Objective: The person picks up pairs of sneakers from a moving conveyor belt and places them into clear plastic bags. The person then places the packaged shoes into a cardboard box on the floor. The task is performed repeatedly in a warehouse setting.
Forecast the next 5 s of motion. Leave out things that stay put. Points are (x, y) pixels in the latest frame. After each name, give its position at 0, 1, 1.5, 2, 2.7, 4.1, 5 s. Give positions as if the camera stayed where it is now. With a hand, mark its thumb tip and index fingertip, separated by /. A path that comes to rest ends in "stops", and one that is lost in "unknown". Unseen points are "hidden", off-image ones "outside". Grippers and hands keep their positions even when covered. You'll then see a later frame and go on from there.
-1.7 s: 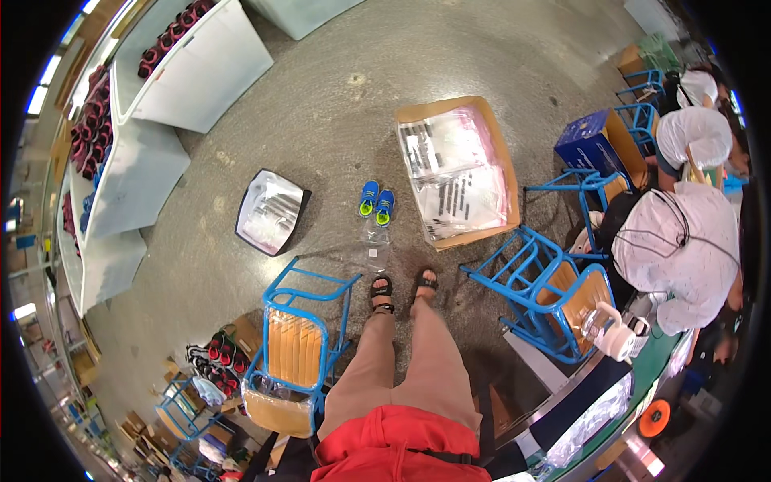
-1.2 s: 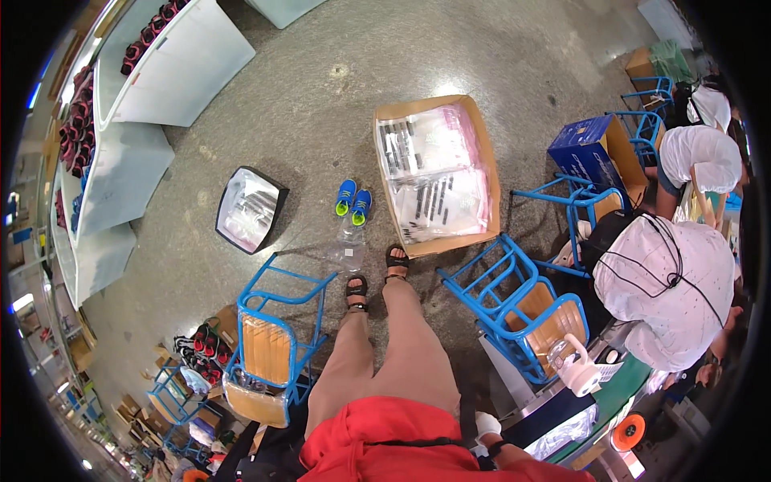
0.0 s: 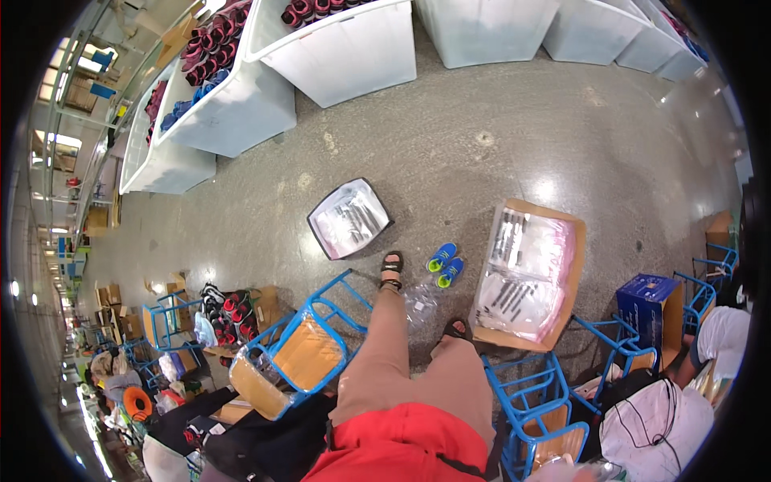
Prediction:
left hand: (303, 476)/(302, 478) (341, 245)/(322, 247) (335, 243)/(322, 238) (341, 245)/(333, 248) (345, 249)/(339, 251) (350, 249)/(346, 251) (354, 254)/(346, 260)
right hand: (533, 458)/(535, 455) (396, 253)/(393, 253) (386, 244)/(384, 243) (381, 252)/(379, 251) (386, 259)/(385, 258) (398, 263)/(396, 262) (406, 270)/(403, 271)

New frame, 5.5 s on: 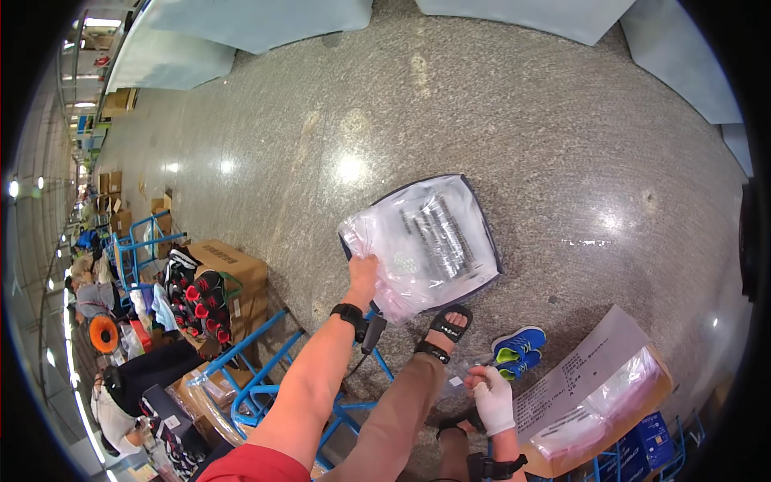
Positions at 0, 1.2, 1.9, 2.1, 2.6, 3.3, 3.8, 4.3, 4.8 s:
bunch of clear plastic bags: (400, 255) outside hidden hidden hidden outside outside outside outside
left hand: (374, 258)/(373, 255) outside unknown
right hand: (477, 381)/(472, 373) outside unknown

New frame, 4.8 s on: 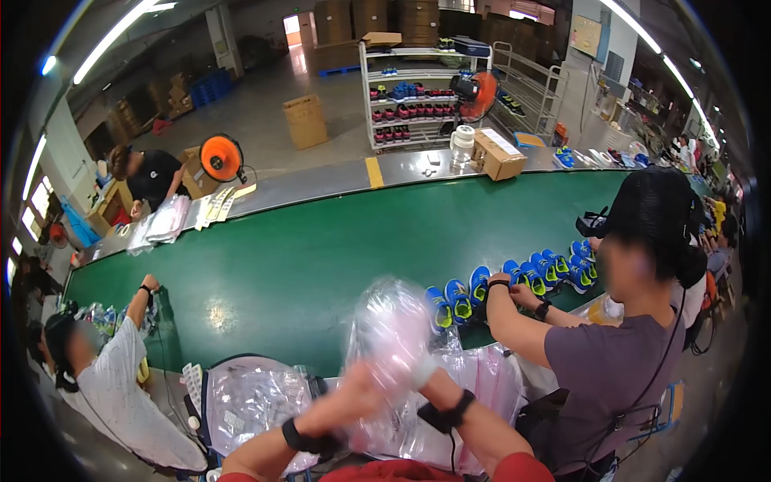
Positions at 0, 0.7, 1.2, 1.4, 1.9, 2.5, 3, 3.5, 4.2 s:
bunch of clear plastic bags: (388, 343) (274, 317) (265, 285) (279, 270) (289, 293) (321, 322) (321, 314) (303, 283) (353, 269)
pair of blue sneakers: (447, 305) (447, 305) (447, 305) (447, 305) (427, 291) (359, 337) (362, 331) (368, 305) (339, 333)
clear plastic bag: (392, 335) (297, 353) (326, 294) (340, 288) (348, 296) (346, 312) (357, 299) (305, 292) (312, 315)
left hand: (399, 384)/(404, 370) (288, 328)/(288, 331) (260, 262)/(261, 264) (284, 257)/(282, 259) (296, 276)/(298, 279) (325, 311)/(331, 316) (323, 299)/(327, 299) (310, 272)/(313, 274) (354, 280)/(355, 271)
right hand: (374, 364)/(370, 353) (317, 338)/(317, 324) (368, 308)/(356, 299) (417, 312)/(426, 306) (425, 304)/(433, 307) (349, 380)/(359, 374) (337, 385)/(350, 367) (413, 358)/(413, 347) (343, 374)/(339, 363)

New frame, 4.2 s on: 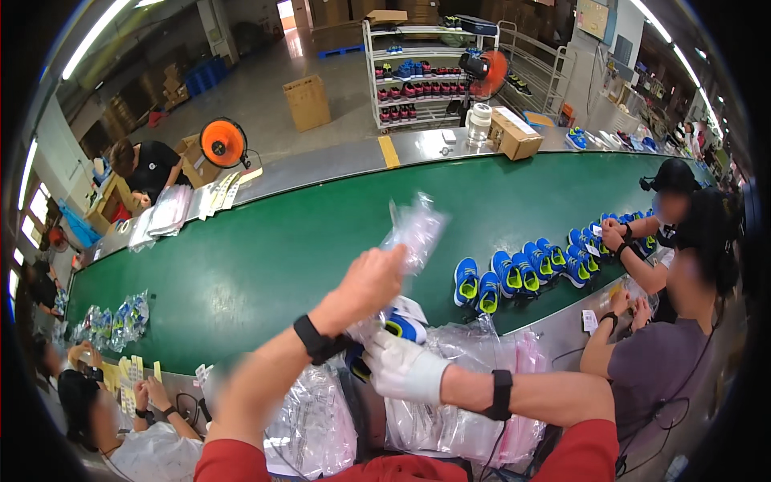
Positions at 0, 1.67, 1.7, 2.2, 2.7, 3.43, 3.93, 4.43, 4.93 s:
bunch of clear plastic bags: (395, 259) (377, 320) (373, 319) (419, 315) (328, 281) (324, 286) (354, 282) (403, 305) (317, 288)
pair of blue sneakers: (392, 334) (167, 298) stops
pair of blue sneakers: (477, 287) (477, 287) (477, 287) (477, 287) (477, 287) (448, 288) (404, 302) (373, 286) (351, 275)
clear plastic bag: (385, 328) (167, 302) stops
clear plastic bag: hidden (412, 327) (417, 315) (431, 301) (384, 303) (387, 290) (395, 284) (363, 289) (357, 271)
left hand: (397, 272)/(397, 261) (363, 289)/(371, 286) (360, 284)/(371, 282) (431, 357)/(444, 344) (330, 274)/(331, 265) (327, 276)/(327, 281) (365, 280)/(367, 275) (395, 336)/(406, 329) (322, 292)/(320, 298)
right hand: (386, 373)/(380, 361) (431, 304)/(429, 313) (446, 300)/(443, 309) (396, 329)/(391, 318) (361, 330)/(360, 319) (427, 304)/(437, 303) (412, 336)/(419, 327) (379, 339)/(384, 332) (332, 292)/(336, 280)

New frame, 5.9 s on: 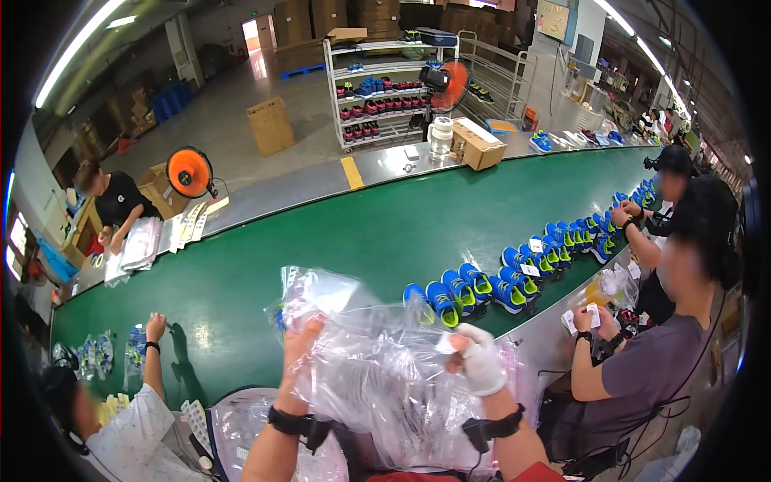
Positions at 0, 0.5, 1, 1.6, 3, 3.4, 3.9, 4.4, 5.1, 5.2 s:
bunch of clear plastic bags: (328, 337) (403, 368) (295, 305) (318, 309) (321, 349) (289, 334) (318, 345) (320, 328) (280, 346) (274, 350)
pair of blue sneakers: (430, 304) (430, 304) (430, 304) (416, 307) (347, 294) (299, 290) stops
clear plastic bag: (392, 352) (404, 355) (376, 325) (404, 315) (351, 291) (300, 290) stops
clear plastic bag: hidden hidden hidden hidden hidden hidden (353, 338) (339, 328) (329, 340) (327, 341)
left hand: (328, 320)/(326, 311) (406, 414)/(406, 410) (296, 291)/(294, 294) (316, 302)/(314, 307) (339, 362)/(337, 360) (285, 320)/(295, 325) (310, 321)/(313, 322) (321, 324)/(322, 324) (284, 338)/(286, 337) (278, 342)/(280, 339)
right hand: (442, 341)/(439, 348) (351, 349)/(344, 337) (343, 348)/(335, 335) (406, 337)/(415, 330) (320, 323)/(320, 311) (328, 329)/(326, 332) (381, 337)/(387, 340) (355, 324)/(351, 331) stops

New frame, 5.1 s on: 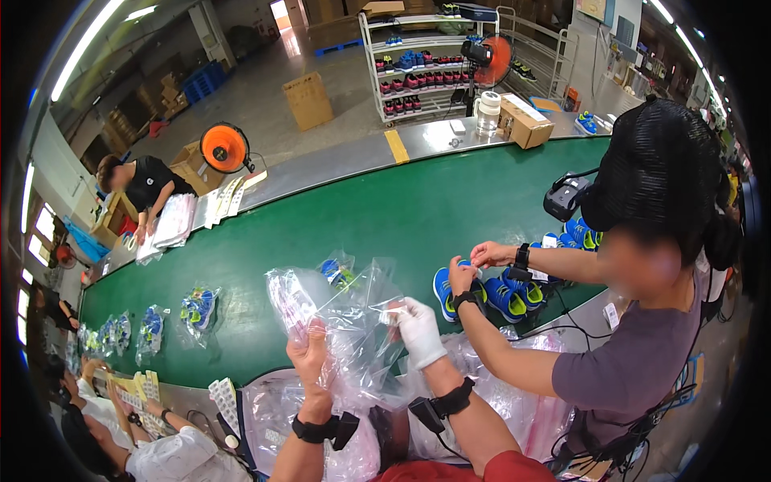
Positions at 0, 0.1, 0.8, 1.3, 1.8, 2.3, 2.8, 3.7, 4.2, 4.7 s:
bunch of clear plastic bags: (313, 331) (306, 335) (354, 368) (310, 338) (306, 303) (326, 302) (356, 304) (380, 347) (389, 327) (329, 319)
pair of blue sneakers: (454, 290) (454, 290) (454, 290) (454, 290) (454, 290) (424, 293) (408, 327) (396, 293) (377, 280) (359, 267)
clear plastic bag: (364, 325) (363, 326) (370, 369) (353, 350) (352, 345) (377, 316) (387, 317) (392, 294) (376, 280) (361, 267)
left hand: (317, 323)/(320, 322) (311, 327)/(314, 324) (361, 375)/(363, 378) (325, 351)/(320, 351) (313, 289)/(308, 289) (337, 296)/(333, 290) (381, 302)/(379, 298) (381, 379)/(389, 374) (416, 365)/(421, 354) (320, 296)/(324, 296)
right hand: (391, 305)/(386, 314) (392, 305)/(389, 317) (337, 347)/(336, 337) (350, 356)/(343, 338) (381, 323)/(375, 319) (417, 322)/(425, 314) (415, 347)/(424, 337) (372, 341)/(370, 333) (365, 344)/(360, 332) (356, 317)/(358, 319)

